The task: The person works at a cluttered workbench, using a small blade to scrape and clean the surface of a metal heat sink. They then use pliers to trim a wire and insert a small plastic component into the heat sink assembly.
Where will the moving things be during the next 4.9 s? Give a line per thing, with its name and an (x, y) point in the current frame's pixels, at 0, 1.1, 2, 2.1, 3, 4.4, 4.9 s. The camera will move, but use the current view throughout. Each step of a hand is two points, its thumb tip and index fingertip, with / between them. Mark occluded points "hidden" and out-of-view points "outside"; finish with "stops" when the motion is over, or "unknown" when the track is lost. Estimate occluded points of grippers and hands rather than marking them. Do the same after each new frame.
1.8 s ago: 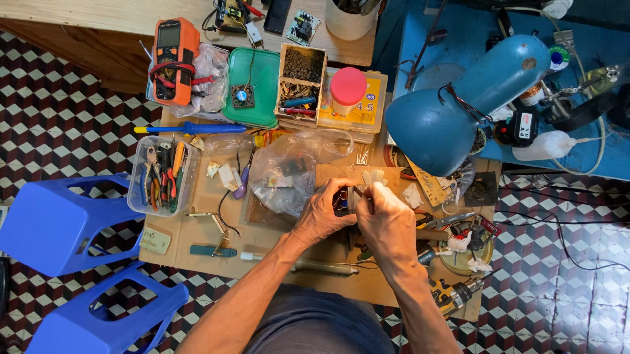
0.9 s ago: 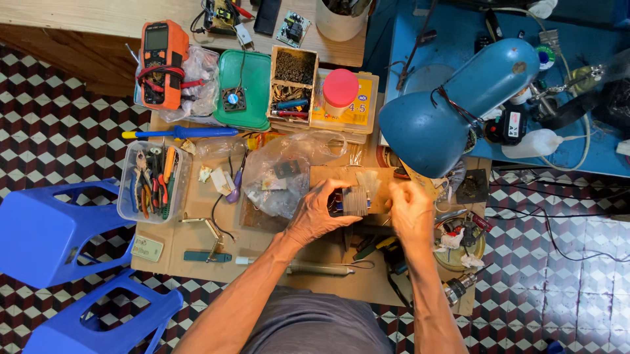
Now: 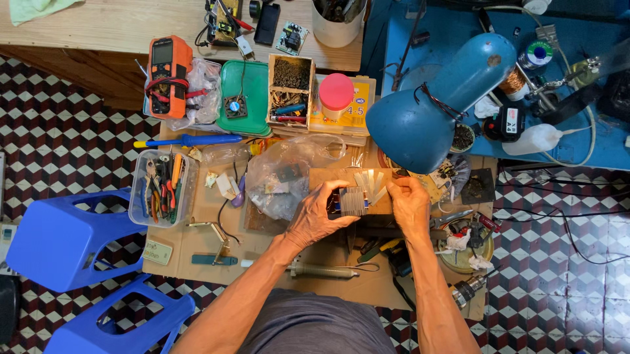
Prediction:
thin metal strip: (380, 195) (360, 187) (356, 187) (356, 186) hidden hidden hidden
right hand: (389, 184)/(395, 183) (369, 188)/(374, 193) (361, 192)/(368, 197) (357, 189)/(365, 196) (348, 184)/(350, 201) (346, 194)/(352, 222) (380, 180)/(392, 181)

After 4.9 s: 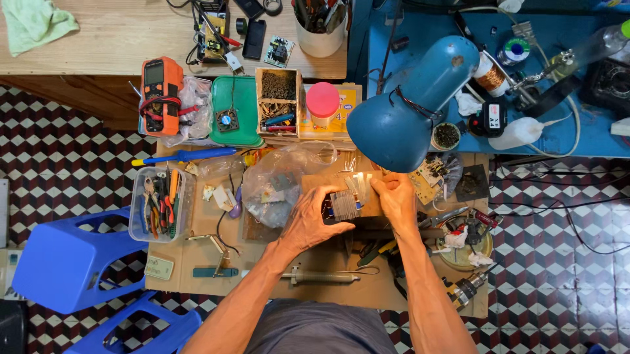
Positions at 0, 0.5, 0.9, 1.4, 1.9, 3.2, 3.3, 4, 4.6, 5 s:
thin metal strip: hidden (383, 187) (357, 192) (346, 192) (341, 191) hidden hidden hidden hidden hidden
thin metal strip: hidden (365, 182) (365, 182) (365, 182) (365, 182) (365, 182) (365, 182) (378, 180) (361, 207) (353, 192)
left hand: (350, 227)/(337, 188) (347, 221)/(336, 190) (348, 220)/(336, 187) (349, 218)/(336, 186) (347, 212)/(337, 185) (346, 217)/(333, 186) stops
right hand: (372, 180)/(384, 180) (381, 177)/(384, 177) (369, 192)/(371, 194) (353, 194)/(358, 196) (347, 193)/(352, 195) (335, 187)/(342, 216) (335, 189)/(343, 219) (386, 188)/(389, 192) (365, 202)/(368, 203) (352, 204)/(359, 187)

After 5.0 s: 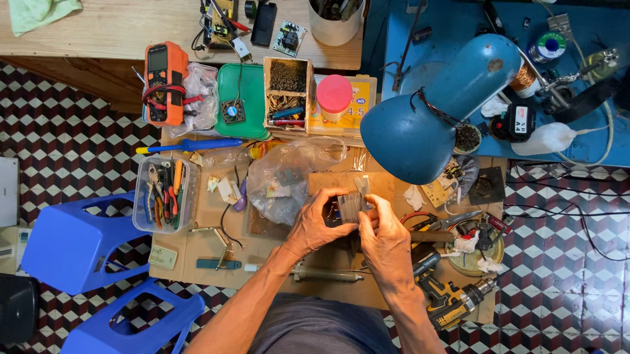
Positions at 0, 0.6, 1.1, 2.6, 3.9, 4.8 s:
small transformer with laminated metal core (heat sink assembly): (345, 208) (340, 210) (337, 209) (342, 212) (337, 203) (336, 200)
thin metal strip: (362, 202) (351, 204) (344, 202) hidden hidden hidden
thin metal strip: hidden hidden hidden hidden (367, 196) (350, 191)
left hand: (355, 227)/(344, 192) (355, 225)/(344, 190) (352, 222)/(345, 189) (354, 228)/(343, 192) (343, 221)/(335, 183) (345, 218)/(336, 183)
right hand: (361, 215)/(369, 196) (356, 218)/(358, 208) (345, 213)/(349, 213) (357, 194)/(362, 222) (380, 206)/(378, 202) (358, 200)/(362, 200)

